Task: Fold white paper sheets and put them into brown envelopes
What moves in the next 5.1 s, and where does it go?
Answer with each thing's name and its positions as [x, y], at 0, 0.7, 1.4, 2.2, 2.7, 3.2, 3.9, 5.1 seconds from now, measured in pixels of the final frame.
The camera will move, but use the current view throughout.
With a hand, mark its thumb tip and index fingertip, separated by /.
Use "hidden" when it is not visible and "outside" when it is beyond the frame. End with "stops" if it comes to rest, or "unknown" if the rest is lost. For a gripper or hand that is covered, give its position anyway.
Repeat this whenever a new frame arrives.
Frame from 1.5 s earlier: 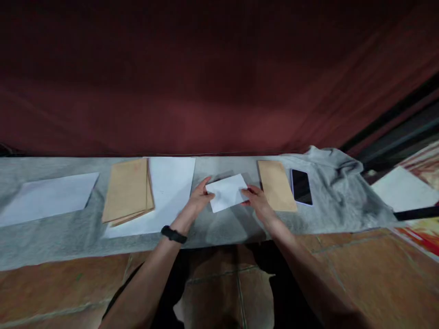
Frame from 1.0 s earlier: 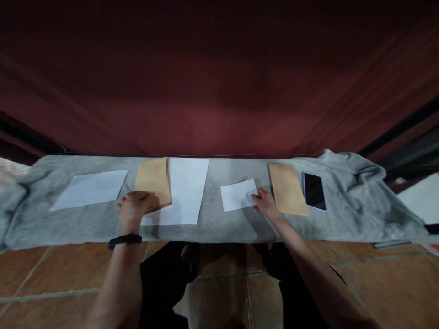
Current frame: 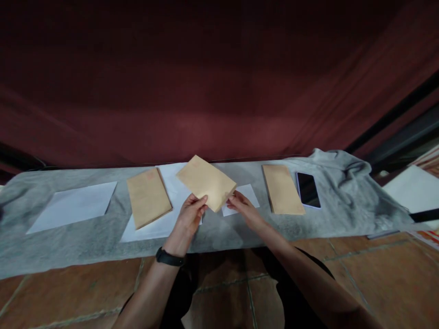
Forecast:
folded white paper: [243, 196] [243, 196] [243, 196] [243, 196] [243, 196] [243, 196] [240, 198] [251, 188]
brown envelope: [206, 182] [224, 190] [232, 203] [238, 205] [241, 217] [233, 209] [204, 203] [208, 199]
left hand: [210, 198]/[200, 201] [235, 210]/[233, 212] [236, 223]/[242, 193] [237, 222]/[243, 194] [239, 232]/[251, 206] [230, 222]/[243, 197] [207, 217]/[207, 187] [211, 213]/[209, 183]
right hand: [229, 198]/[226, 192] [239, 195]/[238, 193] [250, 204]/[247, 204] [260, 203]/[257, 204] unknown

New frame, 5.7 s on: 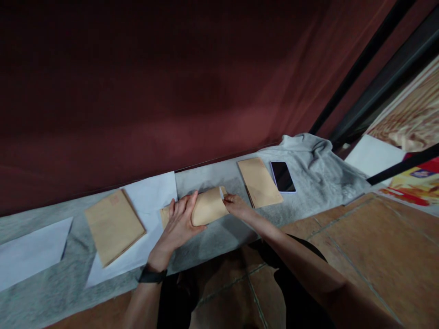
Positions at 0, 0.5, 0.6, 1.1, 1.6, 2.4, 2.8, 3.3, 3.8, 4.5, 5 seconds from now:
brown envelope: [197, 209] [198, 209] [198, 209] [199, 208] [205, 190] [210, 198] [211, 205] [212, 207] [212, 203] stops
left hand: [204, 224]/[196, 192] [205, 222]/[199, 192] [205, 221]/[199, 192] [205, 220]/[200, 192] [201, 205]/[185, 187] [208, 218]/[206, 208] [200, 215]/[199, 215] [219, 188]/[220, 178] [224, 210]/[223, 196] [222, 236]/[227, 219] [217, 233]/[222, 218]
right hand: [220, 203]/[219, 208] [219, 203]/[220, 200] [219, 203]/[220, 203] [222, 203]/[221, 204] [226, 193]/[226, 194] [234, 192]/[232, 188] [215, 215]/[211, 199] [224, 211]/[214, 210] [226, 197]/[218, 196] [214, 202]/[210, 190] [214, 207]/[212, 193]

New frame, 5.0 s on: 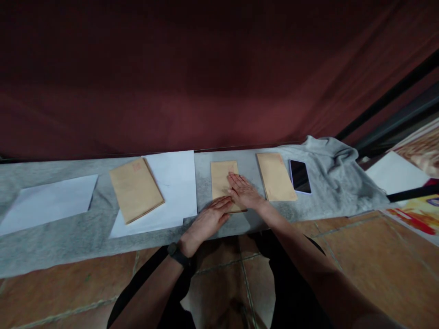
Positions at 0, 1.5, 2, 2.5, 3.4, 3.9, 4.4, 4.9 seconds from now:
left hand: [229, 215]/[236, 203] [222, 206]/[211, 185] [227, 194]/[214, 181] [227, 195]/[216, 183] [242, 218]/[243, 202] [244, 218]/[241, 202] [233, 214]/[235, 197] [235, 213]/[227, 194]
right hand: [229, 191]/[228, 178] [239, 205]/[235, 191] [227, 207]/[226, 189] [233, 198]/[232, 184] [228, 178]/[230, 168] [231, 191]/[233, 179] [230, 212]/[232, 193] [236, 212]/[239, 192]

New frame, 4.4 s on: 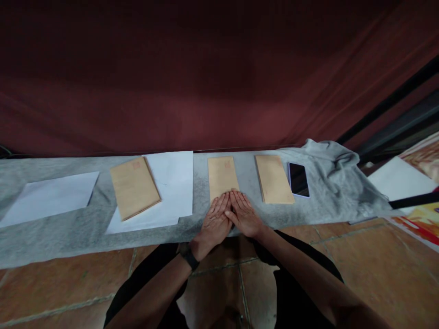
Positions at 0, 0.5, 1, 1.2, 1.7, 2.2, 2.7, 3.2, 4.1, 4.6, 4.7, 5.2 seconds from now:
left hand: [229, 216]/[232, 199] [231, 215]/[224, 195] [225, 216]/[225, 195] [228, 215]/[224, 196] [224, 211]/[218, 193] [237, 216]/[233, 198] [235, 187]/[235, 176] [236, 174]/[233, 165] [239, 199]/[236, 185] [229, 203]/[231, 190] [230, 203]/[231, 190] [225, 203]/[218, 185]
right hand: [225, 214]/[228, 194] [232, 214]/[235, 194] [222, 221]/[223, 199] [225, 220]/[226, 199] [229, 219]/[232, 197] [235, 215]/[231, 198] [226, 216]/[231, 198] [226, 215]/[231, 197] [230, 217]/[233, 201] [238, 207]/[237, 193] [239, 204]/[238, 190] [238, 200]/[239, 186]

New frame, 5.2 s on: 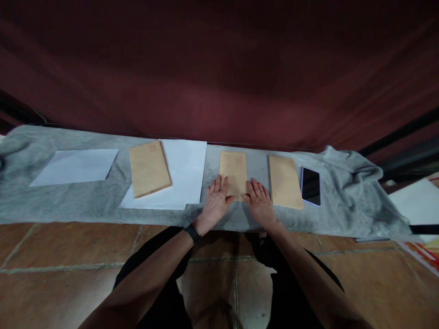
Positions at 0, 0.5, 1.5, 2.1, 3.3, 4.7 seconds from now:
left hand: [233, 197]/[227, 178] [227, 187]/[217, 168] [233, 196]/[223, 177] [240, 206]/[243, 192] [238, 205]/[241, 192] [237, 175]/[234, 163]
right hand: [246, 196]/[249, 183] [239, 197]/[239, 181] [257, 183]/[253, 175] [237, 178]/[236, 168] [239, 187]/[233, 179] [232, 216]/[234, 196]

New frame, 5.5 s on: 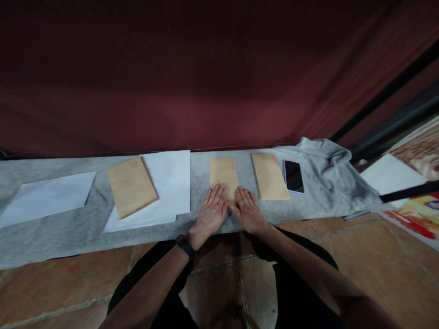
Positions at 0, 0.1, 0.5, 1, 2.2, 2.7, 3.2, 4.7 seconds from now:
brown envelope: [224, 181] [224, 180] [224, 181] [223, 182] [223, 180] [224, 182] [223, 182] [273, 177]
left hand: [224, 204]/[226, 188] [230, 210]/[232, 194] [227, 213]/[227, 197] [232, 216]/[227, 200] [238, 226]/[233, 206] [237, 229]/[233, 206] [225, 215]/[220, 201] [219, 205]/[221, 198]
right hand: [232, 206]/[236, 191] [231, 204]/[232, 190] [228, 210]/[233, 193] [228, 201]/[226, 190] [226, 198]/[228, 185] [233, 218]/[237, 200] [238, 208]/[240, 197] [280, 191]/[288, 196]

